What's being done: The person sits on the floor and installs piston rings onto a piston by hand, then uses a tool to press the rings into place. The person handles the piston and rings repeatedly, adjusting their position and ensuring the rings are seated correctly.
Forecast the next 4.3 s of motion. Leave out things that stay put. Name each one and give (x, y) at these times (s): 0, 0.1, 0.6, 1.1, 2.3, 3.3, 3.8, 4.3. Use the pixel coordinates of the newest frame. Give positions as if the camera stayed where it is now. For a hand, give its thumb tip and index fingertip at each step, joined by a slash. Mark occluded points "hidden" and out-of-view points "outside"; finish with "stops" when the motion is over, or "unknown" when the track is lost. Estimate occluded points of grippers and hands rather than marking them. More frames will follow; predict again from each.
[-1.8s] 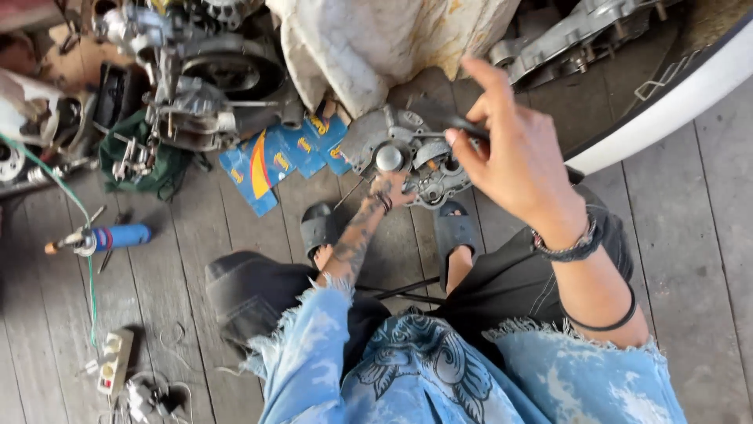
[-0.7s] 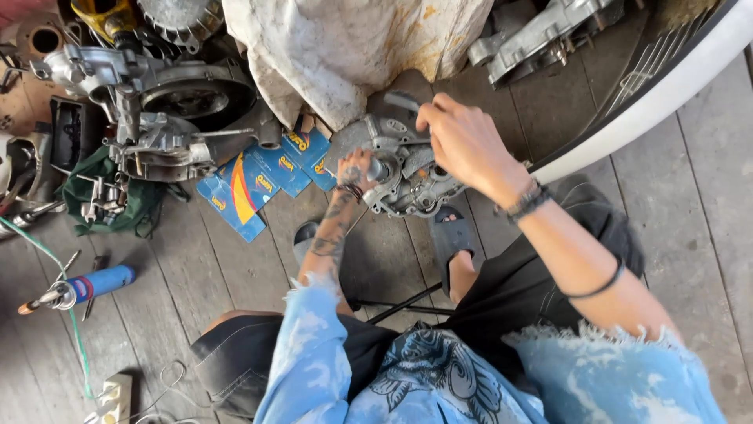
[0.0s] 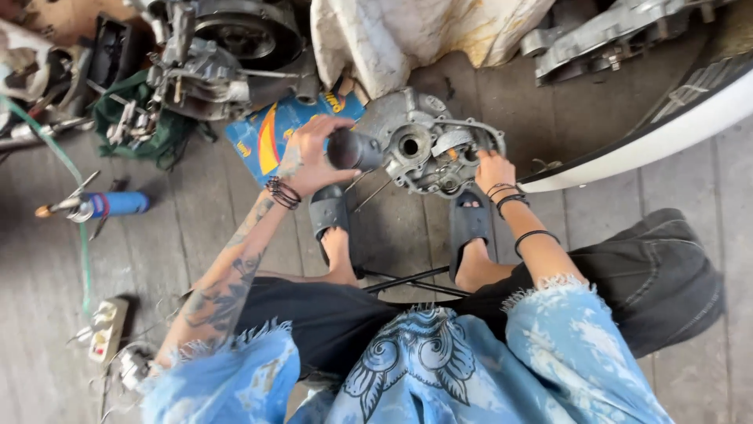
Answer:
silver metal piston: (354, 150) (354, 144) (350, 120) (359, 144) (383, 235) (405, 219) (404, 246) (401, 247)
thin metal piston ring: hidden hidden hidden (416, 89) (434, 196) (446, 188) (441, 207) hidden
black-handled hammer tool: (481, 143) (482, 148) (485, 172) (485, 172) hidden hidden hidden hidden
left hand: (361, 172)/(354, 124) (366, 168)/(343, 108) (306, 98)/(341, 102) (346, 136)/(351, 94) (406, 275)/(389, 124) (409, 251)/(405, 114) (422, 280)/(403, 143) (423, 275)/(412, 154)
right hand: (481, 167)/(480, 157) (479, 163)/(479, 149) (444, 180)/(447, 180) (440, 79)/(426, 61) (415, 277)/(400, 164) (449, 171)/(432, 154) (438, 193)/(435, 187) (439, 197)/(441, 184)

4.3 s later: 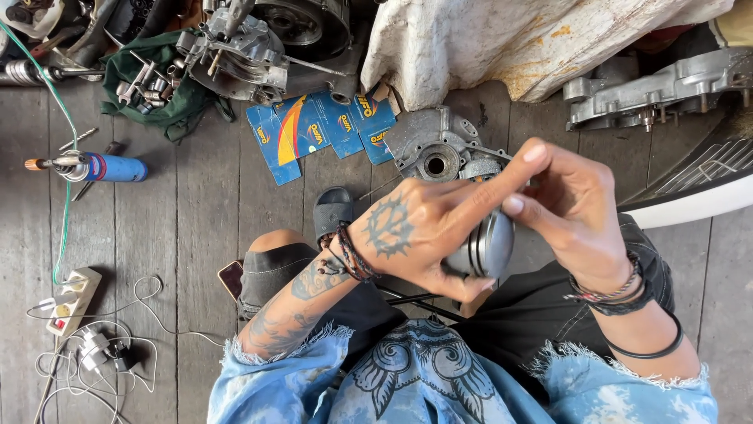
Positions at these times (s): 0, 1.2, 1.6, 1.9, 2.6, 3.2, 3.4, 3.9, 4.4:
silver metal piston: (480, 244) (496, 209) (497, 217) (501, 220) (492, 221) (492, 222) (479, 219) (490, 220) (489, 225)
thin metal piston ring: hidden (541, 209) (545, 213) (547, 216) (595, 199) (593, 197) (598, 200) (581, 204) (551, 217)
left hand: (489, 275)/(520, 154) (509, 253)/(506, 177) (501, 236)/(520, 198) (497, 267)/(524, 189) (464, 183)/(483, 217) (453, 170)/(526, 183) (459, 197)/(525, 198) (456, 172)/(506, 174) (483, 195)/(515, 202)
right hand: (506, 204)/(514, 191) (515, 260)/(550, 157) (534, 270)/(537, 168) (531, 275)/(542, 169) (590, 260)/(596, 139) (592, 254)/(595, 134) (606, 257)/(592, 136) (572, 259)/(582, 142) (536, 262)/(553, 163)

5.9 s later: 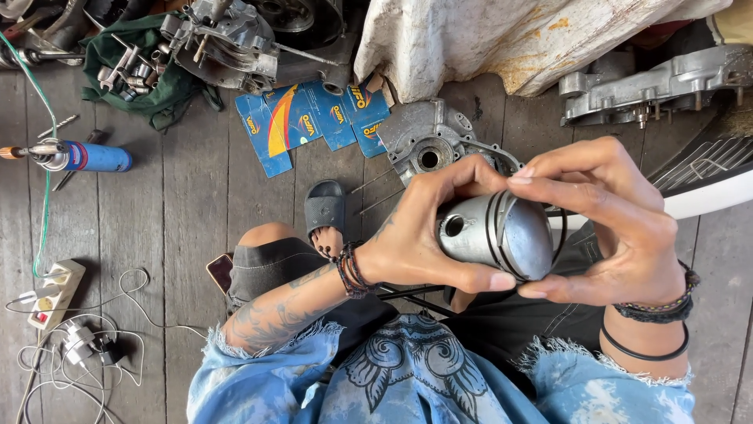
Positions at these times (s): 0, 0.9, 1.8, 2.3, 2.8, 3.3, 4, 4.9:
silver metal piston: (494, 234) (487, 276) (490, 317) (489, 322) (488, 320) (474, 303) (487, 253) (496, 240)
thin metal piston ring: (533, 232) (517, 275) (514, 330) (510, 336) (513, 333) (493, 314) (520, 256) (504, 242)
left hand: (500, 279)/(500, 210) (492, 309)/(516, 234) (479, 355)/(533, 240) (481, 372)/(532, 222) (476, 368)/(542, 212) (470, 354)/(526, 178) (502, 286)/(506, 294) (504, 292)/(530, 155)
right hand: (517, 288)/(525, 189) (519, 264)/(550, 256) (533, 316)/(537, 305) (531, 314)/(523, 308) (521, 290)/(527, 286) (530, 281)/(502, 274) (499, 297)/(533, 202) (512, 281)/(527, 206)

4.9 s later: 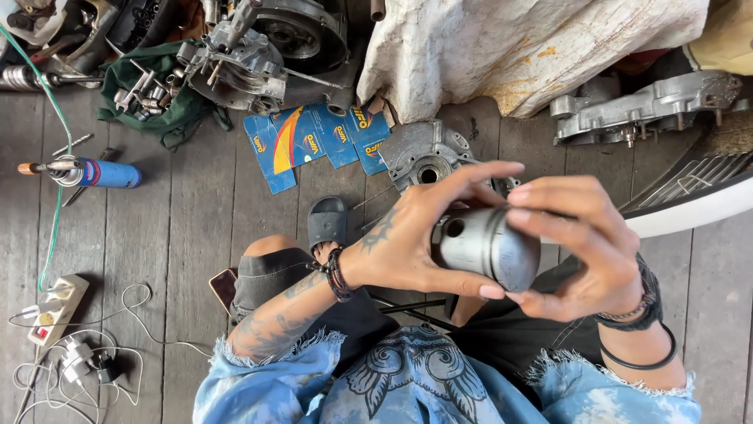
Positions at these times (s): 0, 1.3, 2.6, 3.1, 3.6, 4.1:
silver metal piston: (487, 247) (488, 244) (458, 171) (493, 184) (491, 195) (496, 198)
thin metal piston ring: (494, 249) (513, 247) (458, 177) (495, 186) (488, 195) (486, 197)
left hand: (495, 294)/(513, 168) (503, 270)/(505, 214) (458, 211)/(454, 132) (498, 241)/(492, 129) (485, 242)/(483, 117) (485, 247)/(486, 141)
right hand: (504, 287)/(515, 216) (491, 284)/(515, 200) (489, 214)/(477, 110) (491, 236)/(506, 123) (464, 236)/(498, 140) (473, 237)/(503, 149)

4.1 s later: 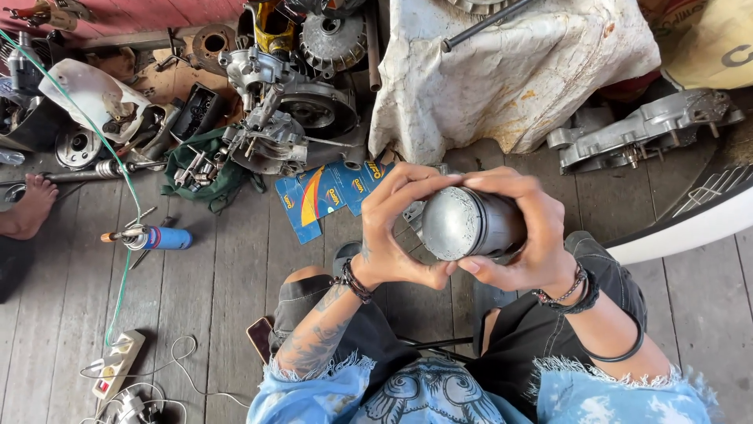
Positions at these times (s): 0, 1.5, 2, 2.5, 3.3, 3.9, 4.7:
silver metal piston: (471, 224) (433, 168) (406, 159) (383, 166) (408, 199) (419, 209) (438, 223)
thin metal piston ring: (462, 224) (413, 153) (385, 141) (374, 145) (405, 184) (419, 198) (443, 213)
thin metal piston ring: hidden hidden hidden hidden (474, 169) (515, 167) (481, 206)
left hand: (464, 263)/(454, 181) (416, 176)/(419, 143) (379, 158)/(397, 138) (358, 142)/(394, 143) (402, 201)/(437, 151) (412, 206)/(424, 169) (434, 231)/(454, 181)
right hand: (459, 258)/(473, 186) (454, 205)/(462, 207) (470, 256)/(470, 252) (458, 248)/(458, 244) (502, 185)/(501, 166) (506, 195)/(523, 196) (498, 232)/(491, 237)

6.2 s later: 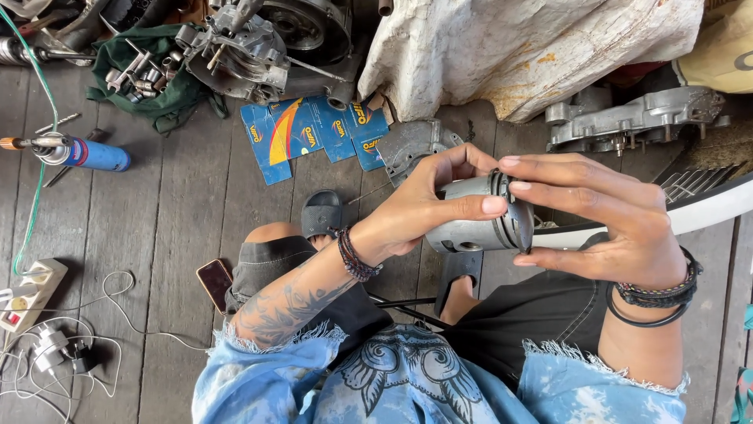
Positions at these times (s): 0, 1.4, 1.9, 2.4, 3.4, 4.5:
silver metal piston: (479, 214) (493, 181) (489, 205) (479, 229) (460, 196) (462, 206)
thin metal piston ring: (501, 213) (515, 181) (510, 209) (504, 238) (467, 197) (473, 198)
thin metal piston ring: (513, 213) (524, 181) (529, 210) (516, 230) (479, 194) (478, 191)
left hand: (497, 210)/(496, 185) (526, 229)/(503, 146) (504, 254)/(510, 175) (496, 284)/(506, 198) (441, 245)/(480, 154) (427, 149)/(495, 181)
right hand: (513, 268)/(518, 194) (514, 232)/(530, 162) (535, 182)/(535, 165) (532, 192)/(535, 191) (503, 159)/(490, 159) (510, 229)/(490, 152)

